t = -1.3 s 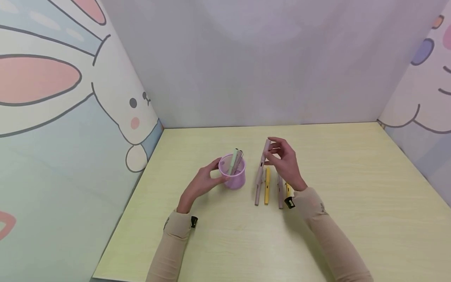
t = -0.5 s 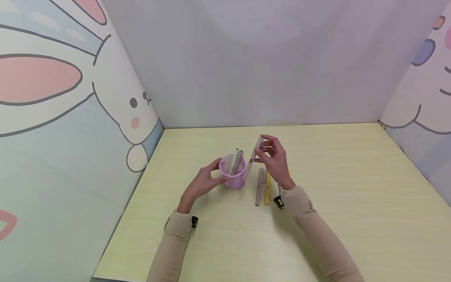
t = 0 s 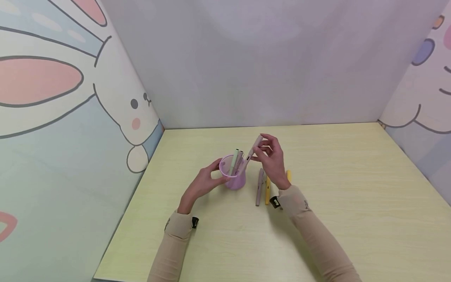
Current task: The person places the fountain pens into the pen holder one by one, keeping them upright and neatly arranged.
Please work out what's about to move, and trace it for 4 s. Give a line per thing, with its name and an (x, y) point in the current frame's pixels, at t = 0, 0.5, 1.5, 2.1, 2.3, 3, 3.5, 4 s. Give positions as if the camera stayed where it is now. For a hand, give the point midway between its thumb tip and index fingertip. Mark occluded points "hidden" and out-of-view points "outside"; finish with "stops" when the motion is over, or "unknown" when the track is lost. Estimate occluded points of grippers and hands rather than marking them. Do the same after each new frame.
mauve fountain pen: (250, 155) (247, 155) (238, 162) stops
right hand: (258, 142) (257, 142) (258, 146) (269, 147) (272, 148) (279, 151) (286, 154) (290, 159)

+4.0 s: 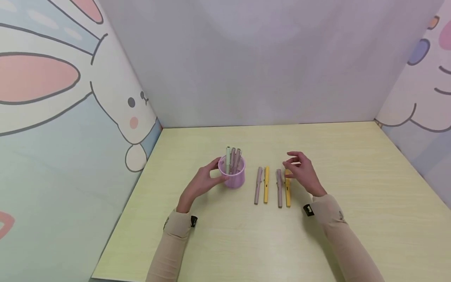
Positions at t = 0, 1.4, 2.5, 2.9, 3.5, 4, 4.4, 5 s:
right hand: (288, 158) (293, 170) (287, 175) (286, 177) (289, 177) (290, 175) (291, 173) (291, 170)

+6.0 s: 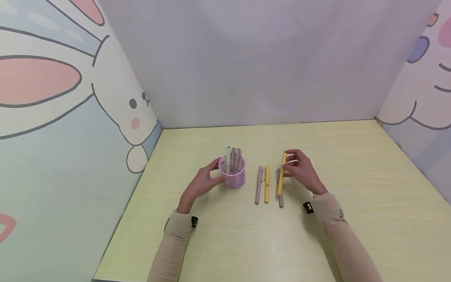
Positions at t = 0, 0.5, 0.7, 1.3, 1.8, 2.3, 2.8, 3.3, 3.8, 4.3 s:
yellow fountain pen: (282, 174) (276, 171) (274, 170) (268, 167) (262, 165) (256, 162) (252, 157) (251, 153) (250, 151) (245, 154)
right hand: (286, 160) (280, 156) (278, 155) (273, 153) (267, 151) (262, 148) (259, 143) (259, 140) (260, 138) (253, 141)

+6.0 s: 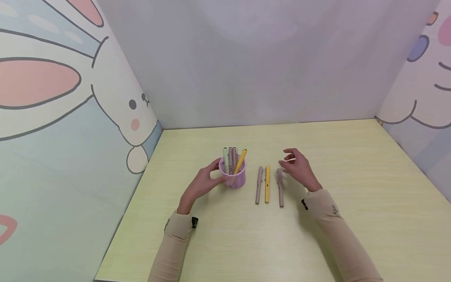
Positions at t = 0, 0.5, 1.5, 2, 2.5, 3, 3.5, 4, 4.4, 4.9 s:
right hand: (284, 157) (289, 166) (284, 170) (281, 172) (280, 173) (279, 176) (279, 176) (281, 176) (281, 174) (283, 170)

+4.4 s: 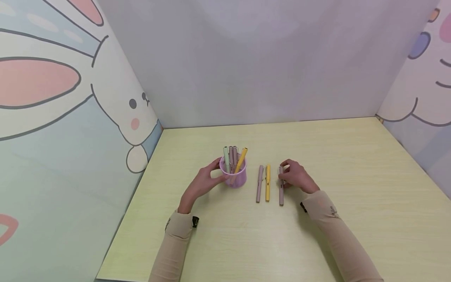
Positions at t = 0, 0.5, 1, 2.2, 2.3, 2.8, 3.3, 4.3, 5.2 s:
mauve fountain pen: (281, 186) (282, 182) (280, 177) (273, 166) (272, 164) (266, 166) (262, 162) (254, 156) (246, 166)
right hand: (282, 173) (283, 168) (283, 163) (277, 151) (277, 151) (271, 151) (268, 148) (262, 142) (272, 154)

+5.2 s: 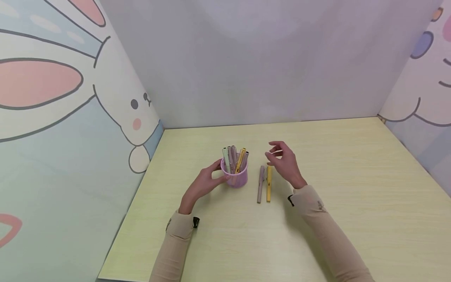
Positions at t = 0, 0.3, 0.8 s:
right hand: (269, 149) (275, 158) (275, 167)

